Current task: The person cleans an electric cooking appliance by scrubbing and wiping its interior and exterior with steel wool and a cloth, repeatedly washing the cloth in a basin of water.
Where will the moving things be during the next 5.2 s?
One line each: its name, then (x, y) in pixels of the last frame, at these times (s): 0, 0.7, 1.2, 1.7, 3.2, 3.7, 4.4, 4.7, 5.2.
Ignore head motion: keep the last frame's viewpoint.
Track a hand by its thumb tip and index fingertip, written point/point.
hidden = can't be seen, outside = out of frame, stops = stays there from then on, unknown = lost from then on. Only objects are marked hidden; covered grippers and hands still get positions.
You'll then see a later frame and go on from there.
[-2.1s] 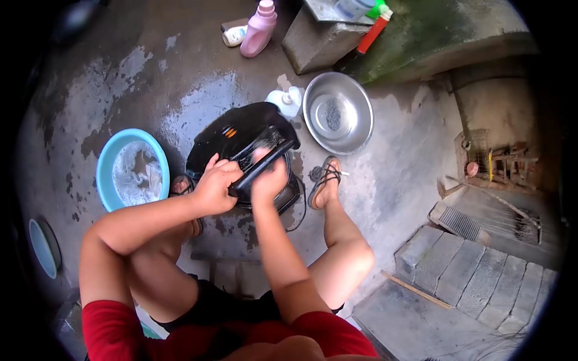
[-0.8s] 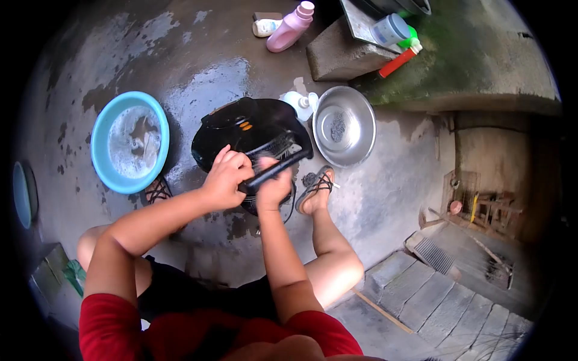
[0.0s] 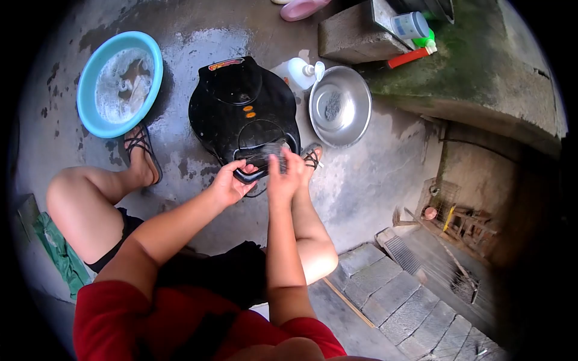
black electric griddle: (245, 117) (228, 117) (227, 111) stops
steel wool scrubber: (279, 153) (250, 145) (243, 147) (228, 137) (200, 137) (220, 110) (249, 101) (253, 98) (245, 112)
left hand: (243, 162)/(242, 165) (217, 178)/(213, 170) (213, 155)/(188, 126) (202, 143)/(199, 101) (198, 118)/(202, 98) (197, 136)/(200, 94) stops
right hand: (274, 157)/(283, 150) (252, 148)/(253, 145) (246, 150)/(247, 144) (234, 141)/(229, 137) (204, 138)/(206, 140) (222, 110)/(224, 107) (251, 99)/(252, 104) (255, 98)/(257, 102) (246, 110)/(246, 114)

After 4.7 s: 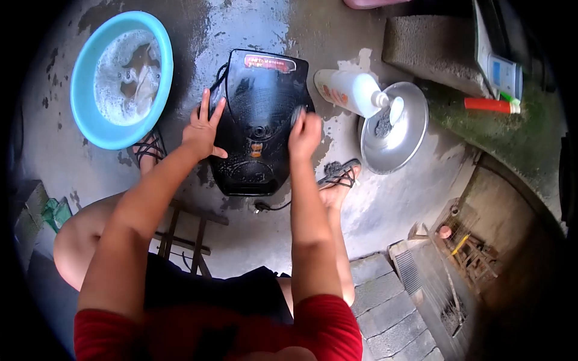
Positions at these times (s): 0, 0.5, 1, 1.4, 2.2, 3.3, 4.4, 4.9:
steel wool scrubber: (298, 115) (283, 131) (270, 184) (265, 145) (239, 71) (282, 56) (316, 84) (287, 54)
left hand: (222, 156)/(222, 97) (222, 156)/(222, 98) (223, 155)/(223, 96) (223, 157)/(222, 97) (230, 151)/(199, 141) (231, 140)/(203, 110) (252, 111)/(233, 87) (252, 111)/(234, 88)
right hand: (301, 115)/(302, 121) (287, 131)/(286, 135) (273, 187)/(274, 186) (269, 155)/(272, 151) (214, 75)/(218, 76) (269, 47)/(269, 46) (312, 78)/(313, 79) (285, 43)/(286, 43)

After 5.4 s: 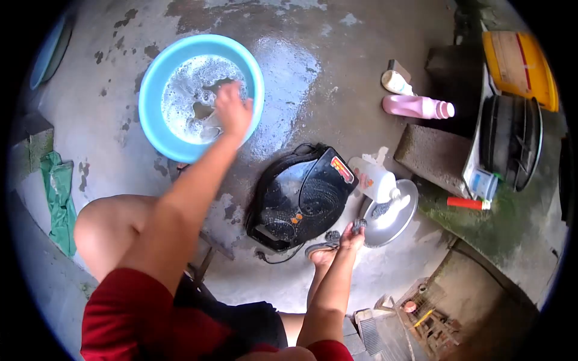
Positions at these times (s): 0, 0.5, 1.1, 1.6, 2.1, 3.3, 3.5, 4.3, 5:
grey-white cloth: (213, 125) (214, 108) (205, 94) (210, 109) (201, 96) (351, 161) (333, 166) (312, 156) (298, 207)
left hand: (250, 100)/(239, 83) (206, 105)/(205, 98) (199, 86)/(205, 82) (207, 91)/(200, 96) (204, 79)/(216, 91) (279, 136)/(278, 125) (286, 140)/(285, 133) (274, 144)/(272, 139) (297, 192)/(316, 178)
right hand: (362, 228)/(360, 222) (315, 208)/(317, 202) (217, 93)/(223, 91) (209, 112)/(219, 98) (199, 103)/(199, 93) (350, 166)/(353, 160) (318, 177)/(323, 168) (301, 164)/(304, 154) (289, 212)/(301, 205)

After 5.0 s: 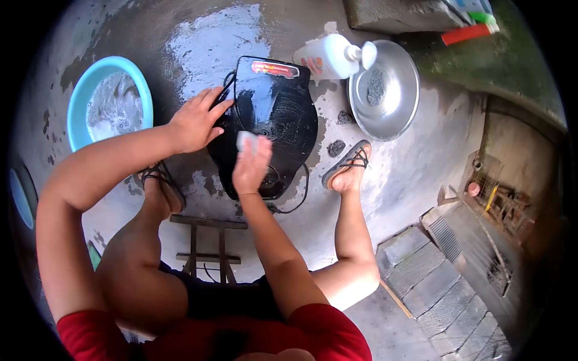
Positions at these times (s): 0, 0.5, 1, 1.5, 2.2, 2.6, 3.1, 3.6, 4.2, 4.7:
grey-white cloth: (247, 142) (289, 124) (294, 139) (229, 160) (212, 179) (132, 144) (119, 114) (116, 120) (87, 127) (86, 126)
left hand: (218, 128)/(229, 99) (256, 99)/(257, 75) (255, 99)/(257, 75) unknown
right hand: (242, 153)/(249, 137) (287, 137)/(294, 121) (293, 152)/(299, 136) (238, 171)/(231, 162) (218, 183)/(213, 165) (134, 149)/(140, 121) (145, 128)/(145, 125) (126, 121)/(123, 115) (87, 120)/(91, 120) (84, 115)/(88, 124)

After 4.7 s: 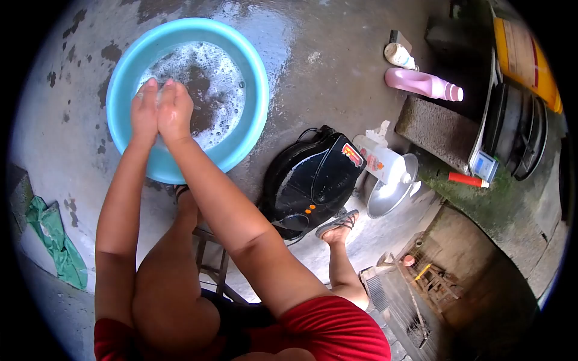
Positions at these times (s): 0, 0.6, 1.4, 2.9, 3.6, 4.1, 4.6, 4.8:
grey-white cloth: (160, 94) (337, 143) (288, 191) (358, 169) (353, 180) (299, 230) (293, 226) (283, 220)
left hand: (151, 80)/(162, 86) (254, 120)/(242, 98) (293, 185)/(301, 172) (291, 198)/(316, 168) stops
right hand: (170, 81)/(163, 93) (341, 148)/(354, 141) (275, 205)/(278, 194) (350, 179)/(360, 170) (355, 191)/(357, 184) (287, 235)/(299, 228) (276, 229)/(293, 221) (264, 227)/(282, 217)

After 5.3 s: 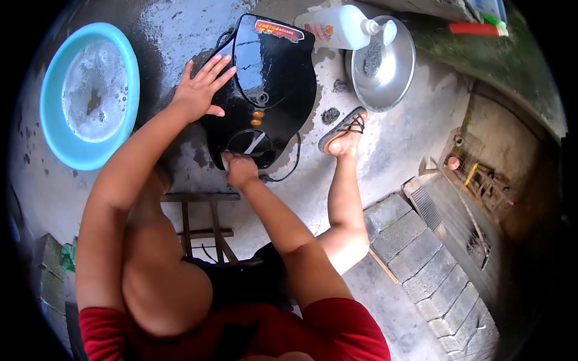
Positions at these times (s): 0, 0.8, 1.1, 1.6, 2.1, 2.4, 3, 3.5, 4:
grey-white cloth: (227, 161) (220, 165) (258, 152) (277, 157) (264, 173) (278, 149) (291, 165) (279, 127) (292, 153)
right hand: (230, 172)/(225, 157) (220, 171)/(221, 154) (262, 169)/(263, 162) (263, 171)/(266, 156) (272, 178)/(276, 164) (274, 146)/(288, 144) (304, 155)/(297, 150) (265, 145)/(272, 127) (296, 149)/(303, 139)

